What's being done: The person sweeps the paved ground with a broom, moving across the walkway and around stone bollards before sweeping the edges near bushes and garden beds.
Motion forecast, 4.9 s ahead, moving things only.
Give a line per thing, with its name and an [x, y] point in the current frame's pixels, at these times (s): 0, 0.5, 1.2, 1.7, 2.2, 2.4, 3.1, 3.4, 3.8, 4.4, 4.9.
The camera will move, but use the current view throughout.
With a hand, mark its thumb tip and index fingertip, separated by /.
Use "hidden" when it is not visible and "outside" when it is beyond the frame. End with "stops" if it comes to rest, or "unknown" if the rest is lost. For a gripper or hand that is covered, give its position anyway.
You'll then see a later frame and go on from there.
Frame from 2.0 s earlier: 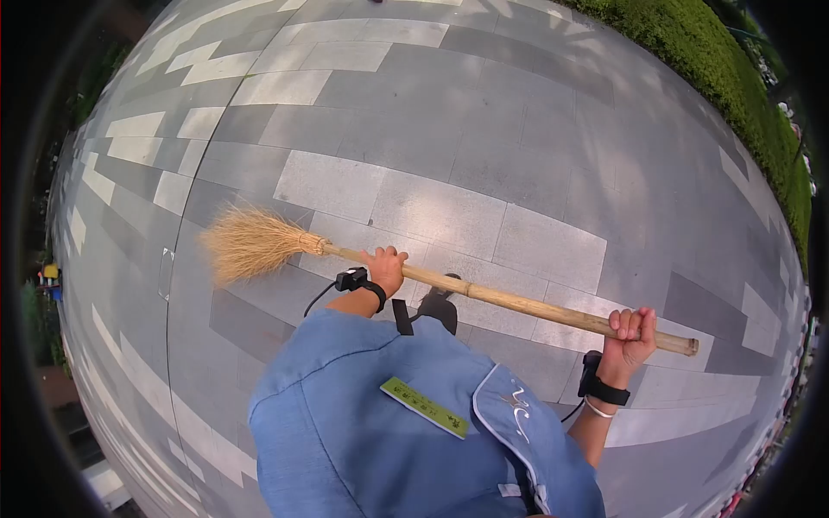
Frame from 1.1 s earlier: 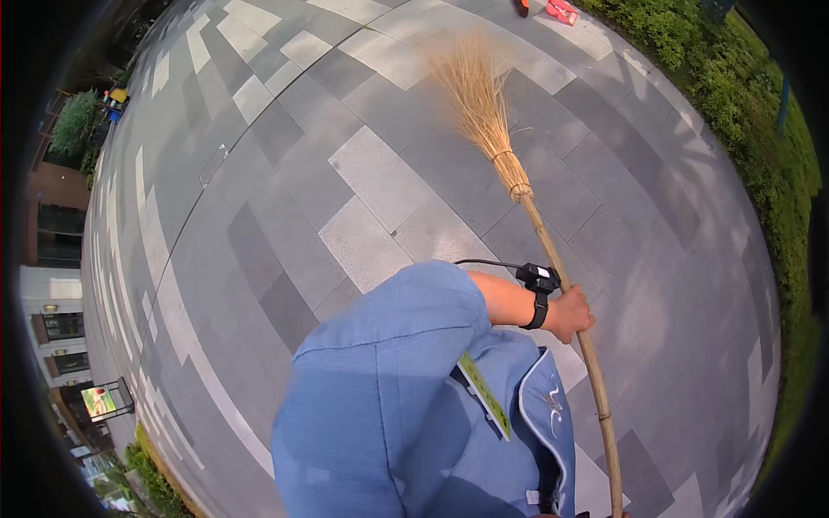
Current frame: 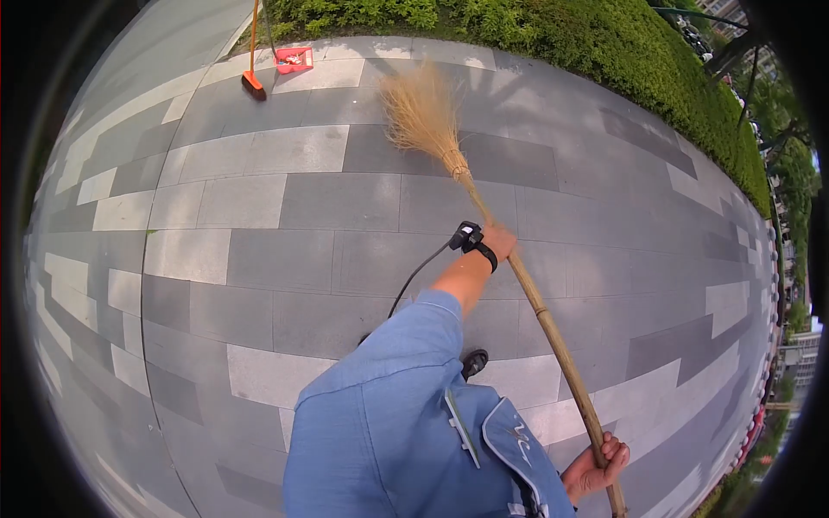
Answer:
straw broom with bamboo handle: [505, 249] [577, 316] [671, 217] [649, 166] [600, 78] [616, 95] [670, 172] [672, 175] [693, 207] [713, 238] [714, 278]
left hand: [505, 247]/[509, 249] [571, 326]/[566, 319] [661, 236]/[661, 237] [643, 183]/[641, 176] [566, 100]/[565, 100] [607, 115]/[607, 116] [672, 182]/[674, 183] [638, 181]/[638, 181] [669, 220]/[668, 220] [719, 246]/[719, 247] [678, 281]/[676, 281]
right hand: [642, 447]/[628, 460] [725, 368]/[723, 373] [782, 331]/[778, 334] [748, 249]/[748, 254] [697, 113]/[697, 113] [728, 161]/[728, 163] [750, 310]/[750, 309] [737, 232]/[738, 234] [756, 242]/[756, 245] [766, 323]/[766, 324] [752, 280]/[752, 282]

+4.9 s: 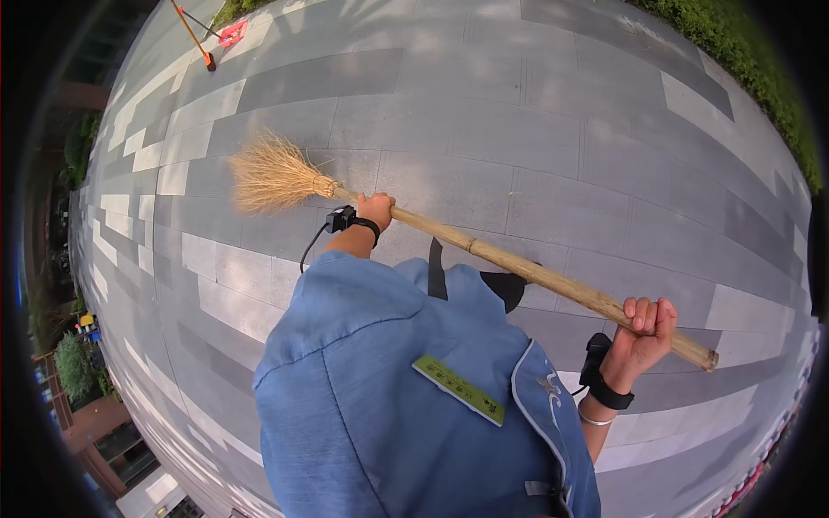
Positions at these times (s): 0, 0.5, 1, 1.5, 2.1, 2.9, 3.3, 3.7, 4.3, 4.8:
straw broom with bamboo handle: [396, 214] [699, 286] [631, 283] [665, 258] [604, 364] [712, 408] [713, 424] [617, 483] outside [649, 494]
left hand: [387, 208]/[391, 209] [691, 307]/[691, 309] [606, 257]/[613, 250] [639, 248]/[640, 250] [605, 366]/[609, 363] [707, 417]/[707, 417] [702, 417]/[706, 419] [596, 474]/[593, 474] outside [628, 490]/[629, 491]
right hand: [670, 302]/[665, 309] outside [703, 438]/[697, 447] [715, 449]/[703, 456] [696, 460]/[689, 471] unknown

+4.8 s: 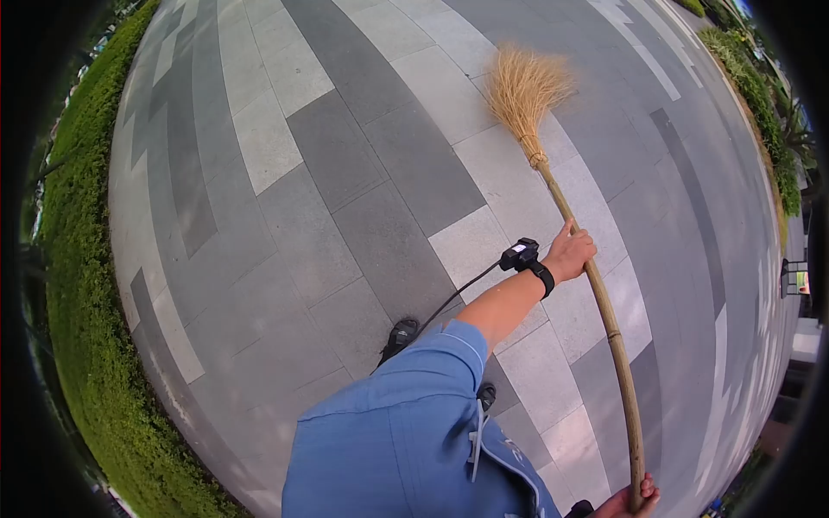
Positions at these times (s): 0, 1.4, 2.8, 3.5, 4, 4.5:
straw broom with bamboo handle: [579, 242] outside outside [684, 428] [486, 489] [377, 468]
left hand: [581, 261]/[583, 259] outside [445, 481]/[445, 481] [665, 401]/[664, 402] [461, 475]/[459, 474] [362, 470]/[366, 472]

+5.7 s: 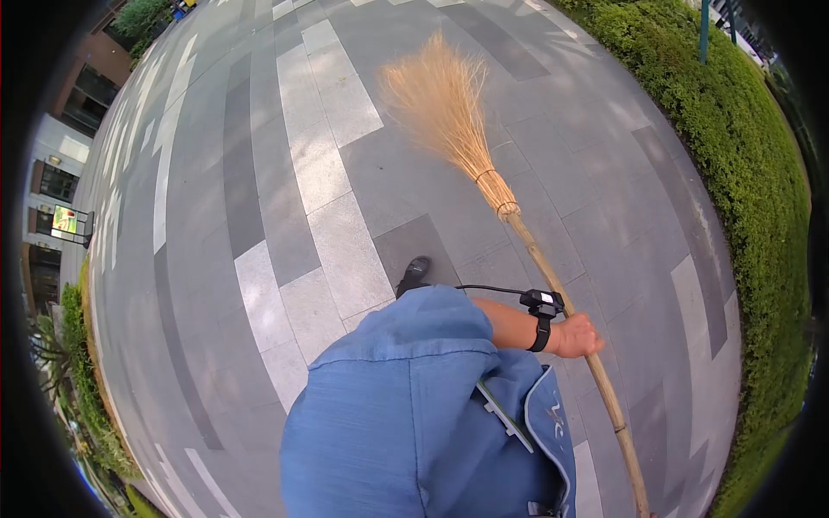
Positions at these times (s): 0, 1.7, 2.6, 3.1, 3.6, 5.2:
straw broom with bamboo handle: [562, 298] [548, 156] outside [627, 69] [621, 65] hidden
left hand: [584, 348]/[585, 344] [563, 189]/[564, 186] [498, 21]/[499, 23] [626, 93]/[625, 94] [619, 84]/[619, 83] unknown
right hand: outside [698, 393]/[686, 380] [597, 10]/[595, 10] [653, 69]/[648, 70] [709, 161]/[703, 162] unknown

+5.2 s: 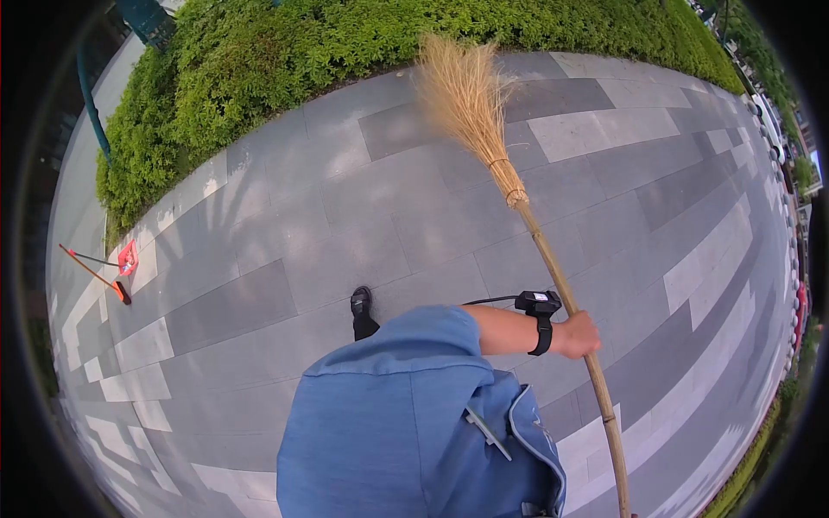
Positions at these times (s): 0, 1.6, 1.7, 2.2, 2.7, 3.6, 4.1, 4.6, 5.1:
straw broom with bamboo handle: hidden hidden [690, 243] [687, 283] [735, 212] [746, 272] [759, 226] [762, 188] [749, 165]

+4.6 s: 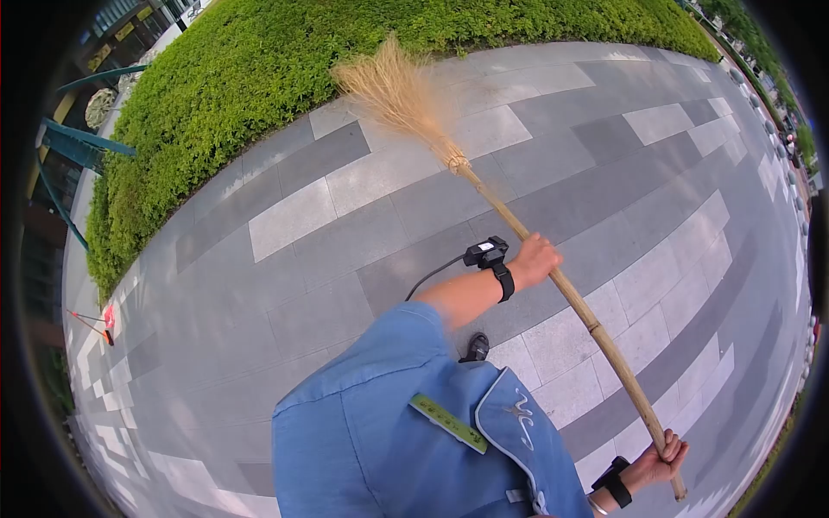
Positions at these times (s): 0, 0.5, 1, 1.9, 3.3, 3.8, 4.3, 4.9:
straw broom with bamboo handle: [538, 253] [429, 202] [437, 76] hidden [722, 131] [722, 134] [737, 119] [706, 86]
left hand: [546, 264]/[549, 265] [398, 227]/[401, 226] [424, 108]/[427, 110] unknown
right hand: [689, 444]/[678, 452] [585, 159]/[587, 160] [562, 67]/[563, 67] unknown

